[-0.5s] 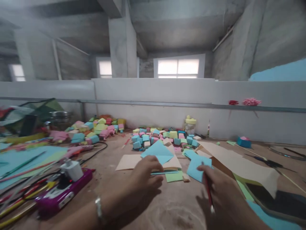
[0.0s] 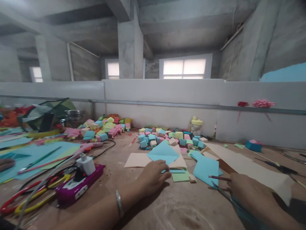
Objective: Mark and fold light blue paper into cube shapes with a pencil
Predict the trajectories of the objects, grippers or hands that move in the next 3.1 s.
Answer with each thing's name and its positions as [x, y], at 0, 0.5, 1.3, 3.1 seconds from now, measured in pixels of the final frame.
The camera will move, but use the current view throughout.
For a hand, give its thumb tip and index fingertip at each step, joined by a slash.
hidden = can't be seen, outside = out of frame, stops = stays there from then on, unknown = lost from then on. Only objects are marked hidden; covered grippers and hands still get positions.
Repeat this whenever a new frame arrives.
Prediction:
red pencil: [216, 187] [216, 181] [235, 184] [235, 184]
creased light blue paper square: [163, 152] [162, 155] [184, 204] [199, 144]
peach paper sheet: [176, 160] [176, 160] [176, 160] [158, 161]
left hand: [172, 176]/[169, 174] [166, 168]/[163, 166] [178, 173]/[176, 174] [138, 150]/[138, 153]

